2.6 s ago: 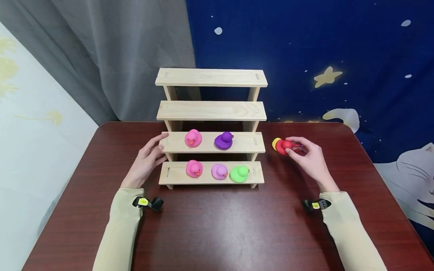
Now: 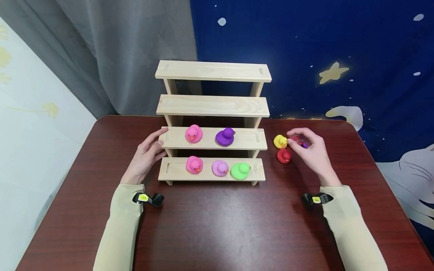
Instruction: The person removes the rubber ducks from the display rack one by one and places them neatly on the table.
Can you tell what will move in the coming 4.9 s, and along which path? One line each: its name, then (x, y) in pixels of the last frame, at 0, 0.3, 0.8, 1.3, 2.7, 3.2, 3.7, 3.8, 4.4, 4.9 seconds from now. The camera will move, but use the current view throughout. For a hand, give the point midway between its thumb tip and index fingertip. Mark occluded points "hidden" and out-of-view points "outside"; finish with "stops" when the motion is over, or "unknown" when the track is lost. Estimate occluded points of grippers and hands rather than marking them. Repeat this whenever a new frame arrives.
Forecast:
dark purple rubber duck: (225, 137) (225, 137) (225, 137) (225, 137) (227, 138) (235, 139) (245, 138) (247, 138) (256, 139) (264, 140)
right hand: (286, 138) (280, 133) (264, 128) (251, 127) (226, 134) (234, 135) (245, 134) (247, 134) (257, 135) (265, 136)

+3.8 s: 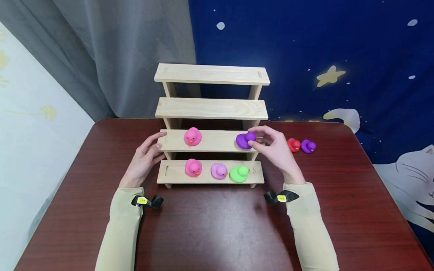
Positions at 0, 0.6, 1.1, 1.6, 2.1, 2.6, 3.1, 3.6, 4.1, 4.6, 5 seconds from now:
dark purple rubber duck: (245, 140) (255, 141) (263, 142) (272, 143) (282, 145) (292, 147) (298, 151) (301, 155) (299, 159) stops
right hand: (246, 137) (256, 137) (263, 138) (273, 139) (283, 142) (293, 145) (300, 150) (302, 154) (300, 158) stops

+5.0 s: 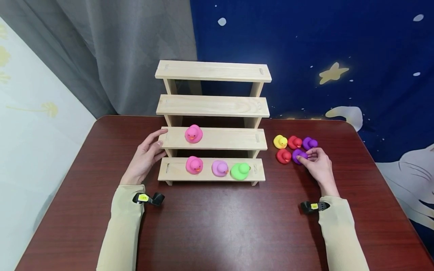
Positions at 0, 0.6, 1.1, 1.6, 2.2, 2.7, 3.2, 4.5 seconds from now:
right hand: (300, 155) (301, 150) (298, 142) (289, 140) (270, 139) (253, 141) (237, 137) (199, 131)

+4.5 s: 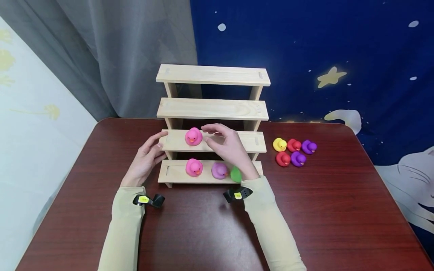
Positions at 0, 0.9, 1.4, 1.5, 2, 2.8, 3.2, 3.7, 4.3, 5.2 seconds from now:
pink rubber duck: (194, 137) (192, 139) (198, 140) (200, 140) (209, 140) (227, 142) (237, 141) (251, 142) (264, 145) (295, 146)
right hand: (199, 134) (187, 137) (193, 138) (195, 139) (205, 139) (224, 141) (234, 140) (248, 140) (263, 142) (296, 144)

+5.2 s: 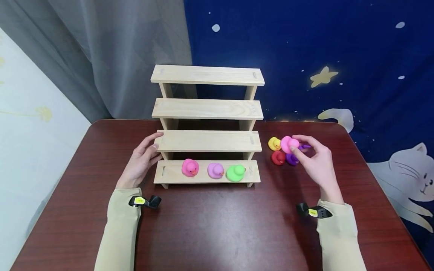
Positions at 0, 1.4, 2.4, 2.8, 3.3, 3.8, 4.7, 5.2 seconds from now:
pink rubber duck: (290, 145) (312, 158) (307, 159) stops
left hand: (156, 138) (155, 138) (152, 143) (144, 151) (151, 166) (157, 171) stops
right hand: (290, 142) (314, 155) (309, 154) (303, 148) (287, 150) (266, 157) (237, 170) (240, 173)

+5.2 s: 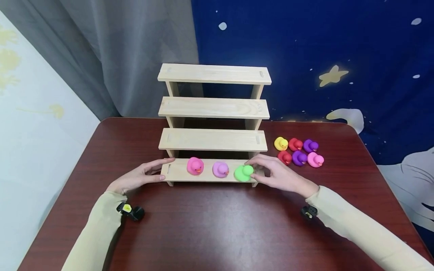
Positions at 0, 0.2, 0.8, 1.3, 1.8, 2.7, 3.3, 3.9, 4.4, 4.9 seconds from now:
green rubber duck: (243, 173) (247, 174) (268, 169) (284, 171) (297, 173) (316, 174) (322, 175) stops
right hand: (244, 172) (248, 172) (269, 170) (286, 173) (299, 173) (319, 175) (325, 177) (325, 176) (330, 169) (325, 161)

